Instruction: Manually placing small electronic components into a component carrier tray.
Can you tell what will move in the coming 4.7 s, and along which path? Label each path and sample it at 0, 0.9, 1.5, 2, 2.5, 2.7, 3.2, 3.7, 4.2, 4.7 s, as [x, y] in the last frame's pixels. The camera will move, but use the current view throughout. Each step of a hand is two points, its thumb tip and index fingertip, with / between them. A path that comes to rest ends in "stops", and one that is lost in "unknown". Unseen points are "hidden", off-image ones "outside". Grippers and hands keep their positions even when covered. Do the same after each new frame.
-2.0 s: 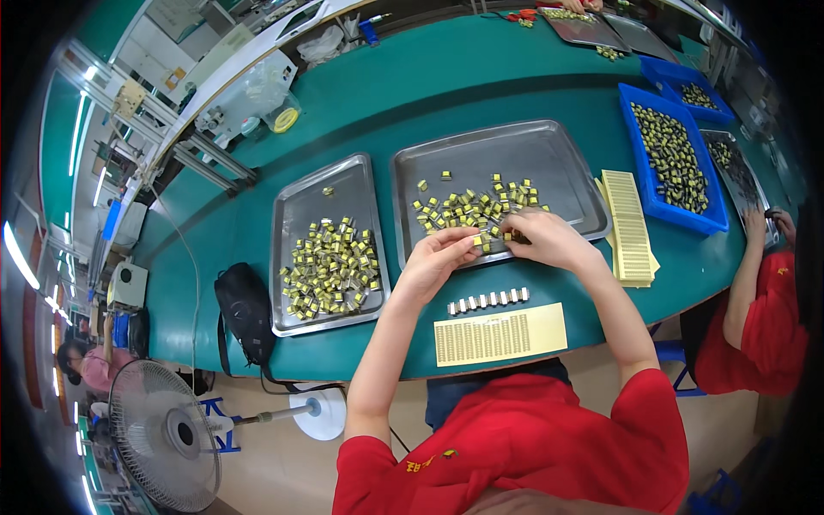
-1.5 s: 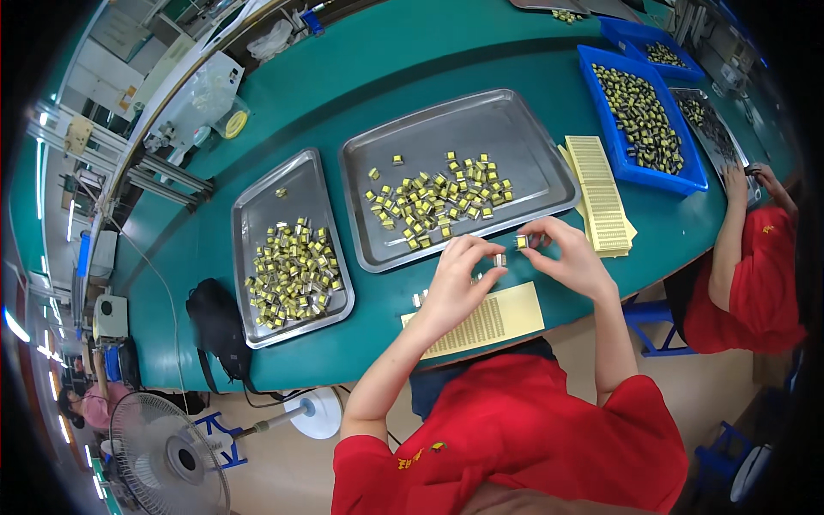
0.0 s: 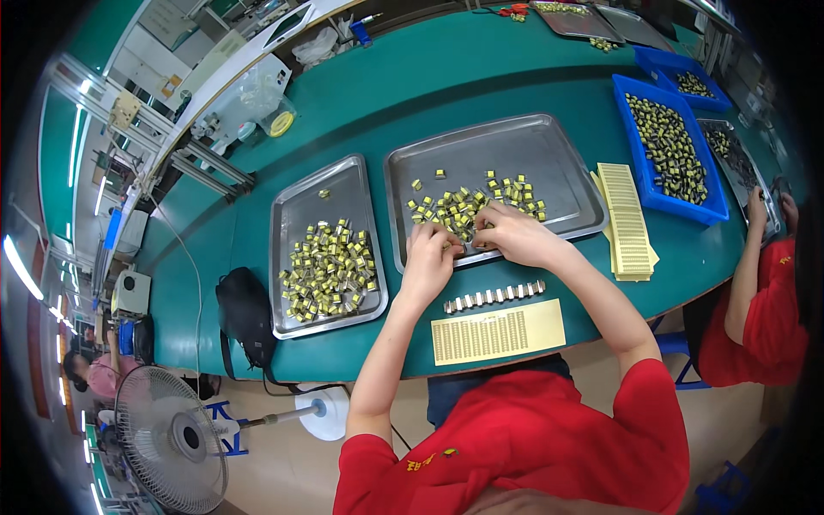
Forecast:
small yellow transformer: hidden [448, 291] [430, 307] [439, 306] stops
small yellow transformer: hidden [534, 263] [557, 280] [549, 284] stops
small yellow transformer: hidden hidden hidden hidden hidden hidden [442, 285] [414, 300] [422, 306] [428, 308]
small yellow transformer: hidden hidden hidden hidden hidden [483, 236] [525, 260] [553, 269] [567, 278] [567, 271]
left hand: [456, 248]/[454, 243] [441, 296]/[455, 274] [431, 315]/[426, 300] [443, 315]/[437, 298] [445, 258]/[454, 251] [441, 257]/[452, 250] [435, 291]/[438, 270] [420, 305]/[415, 294] [424, 315]/[421, 298] [437, 316]/[436, 296]
right hand: [492, 244]/[479, 244] [544, 273]/[529, 254] [566, 286]/[560, 271] [557, 294]/[553, 276] [488, 240]/[483, 228] [490, 241]/[486, 229] [530, 269]/[525, 255] [559, 279]/[555, 262] [573, 288]/[568, 272] [558, 281]/[556, 262]

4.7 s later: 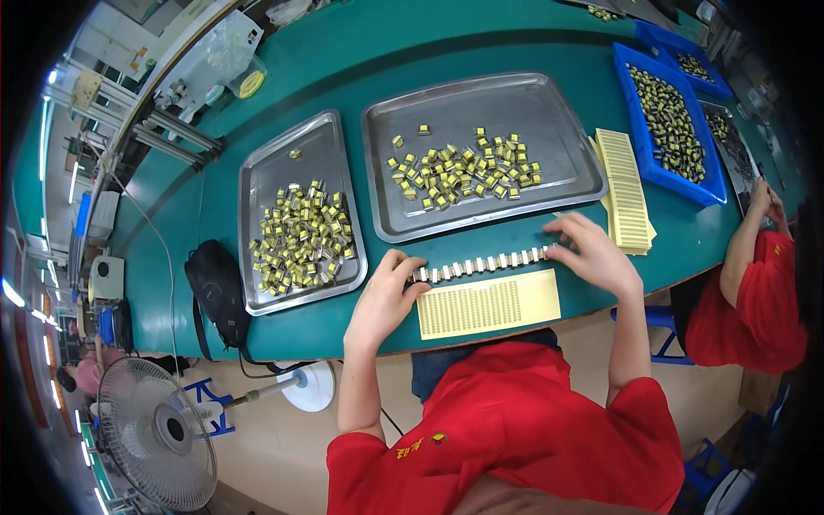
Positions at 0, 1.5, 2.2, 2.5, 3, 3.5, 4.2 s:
thin metal blade: [566, 220] [566, 220] [572, 220] [580, 243] [536, 337] [531, 341] [529, 338]
left hand: [422, 286]/[420, 264] [435, 287]/[434, 267] [511, 374]/[491, 345] [512, 428]/[502, 399] [475, 398]/[480, 356] [507, 348]/[513, 323] [504, 353]/[516, 326]
right hand: [553, 250]/[551, 230] [577, 254]/[565, 236] [583, 226]/[587, 220] [593, 260]/[593, 254] [541, 353]/[541, 344] [535, 356]/[537, 351] [531, 354]/[532, 352]

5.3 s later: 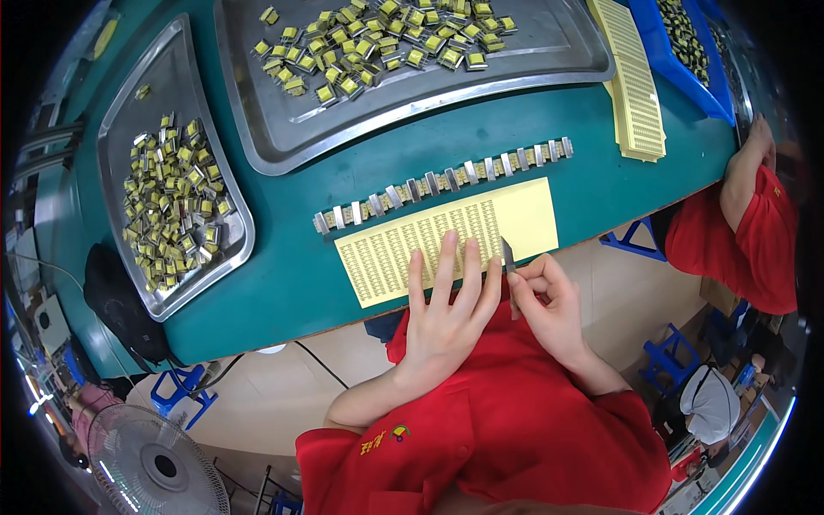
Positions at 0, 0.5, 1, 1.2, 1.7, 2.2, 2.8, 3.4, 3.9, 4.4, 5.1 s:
thin metal blade: [509, 260] [508, 255] [507, 254] [506, 253] [505, 252] [497, 257] [503, 259] [502, 188] [367, 193] [367, 207] [365, 209]
left hand: [478, 293]/[491, 261] [474, 293]/[492, 262] [478, 289]/[489, 255] [481, 278]/[488, 238] [475, 299]/[486, 260] [469, 295]/[477, 258] [472, 293]/[478, 257] [452, 286]/[437, 281] [350, 247]/[315, 233] [355, 247]/[322, 236] [355, 248]/[324, 237]

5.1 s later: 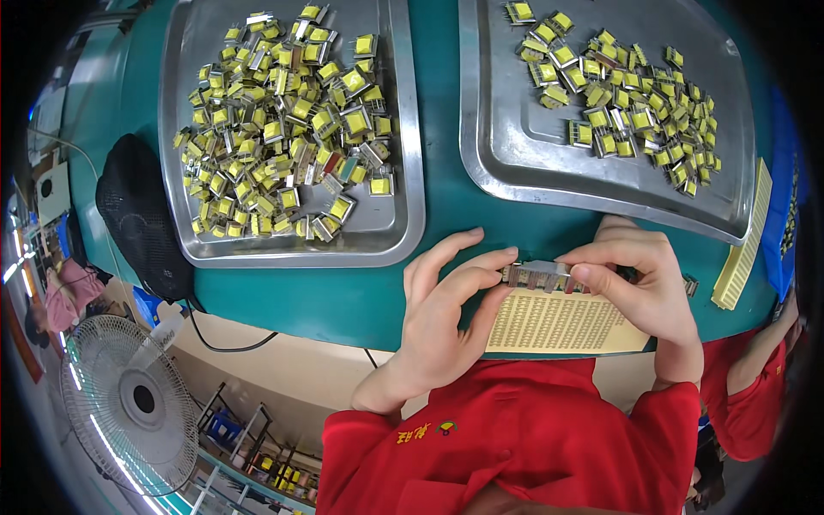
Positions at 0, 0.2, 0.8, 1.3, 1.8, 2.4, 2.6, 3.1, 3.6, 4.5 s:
thin metal blade: [547, 268] [548, 267] [547, 266] [547, 267] [546, 267] [560, 267] [560, 274] [556, 275] [555, 276] [570, 274]
left hand: [500, 287]/[491, 275] [499, 285]/[491, 276] [501, 286]/[495, 273] [498, 291]/[508, 272] [496, 291]/[510, 273] [500, 288]/[508, 272] [501, 293]/[514, 280] stops
right hand: [574, 276]/[565, 263] [575, 276]/[565, 264] [573, 276]/[566, 264] [574, 275]/[568, 264] [573, 273]/[567, 264] [588, 270]/[581, 262] [590, 275]/[585, 271] [583, 281]/[579, 275] [582, 283]/[579, 275] [597, 276]/[595, 271]

